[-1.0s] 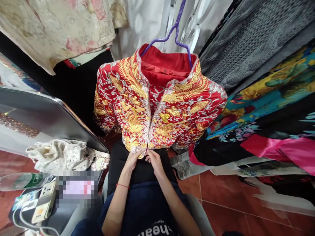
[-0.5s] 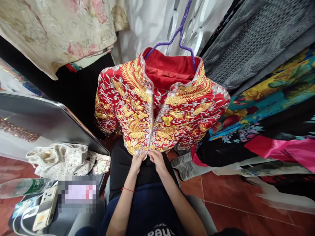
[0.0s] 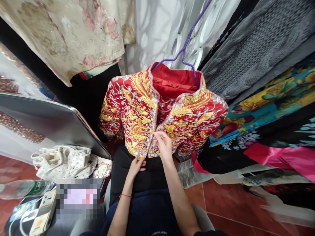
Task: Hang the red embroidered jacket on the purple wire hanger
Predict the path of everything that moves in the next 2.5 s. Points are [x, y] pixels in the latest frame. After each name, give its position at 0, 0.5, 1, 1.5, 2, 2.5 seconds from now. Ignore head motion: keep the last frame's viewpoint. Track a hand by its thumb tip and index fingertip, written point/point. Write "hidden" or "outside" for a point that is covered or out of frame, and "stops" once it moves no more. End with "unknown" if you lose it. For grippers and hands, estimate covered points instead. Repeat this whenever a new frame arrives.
red embroidered jacket: [157, 118] [157, 117] [160, 117] [162, 119] [163, 119] [164, 117]
left hand: [145, 156]/[144, 159] [152, 135]/[153, 136] [156, 139]/[158, 142] [157, 142]/[158, 143] [134, 111]/[129, 105] [124, 80]/[122, 82]
right hand: [156, 132]/[154, 135] [156, 131]/[155, 133] [164, 120]/[162, 123] [171, 98]/[167, 104] [169, 99]/[168, 108] [202, 84]/[199, 90]

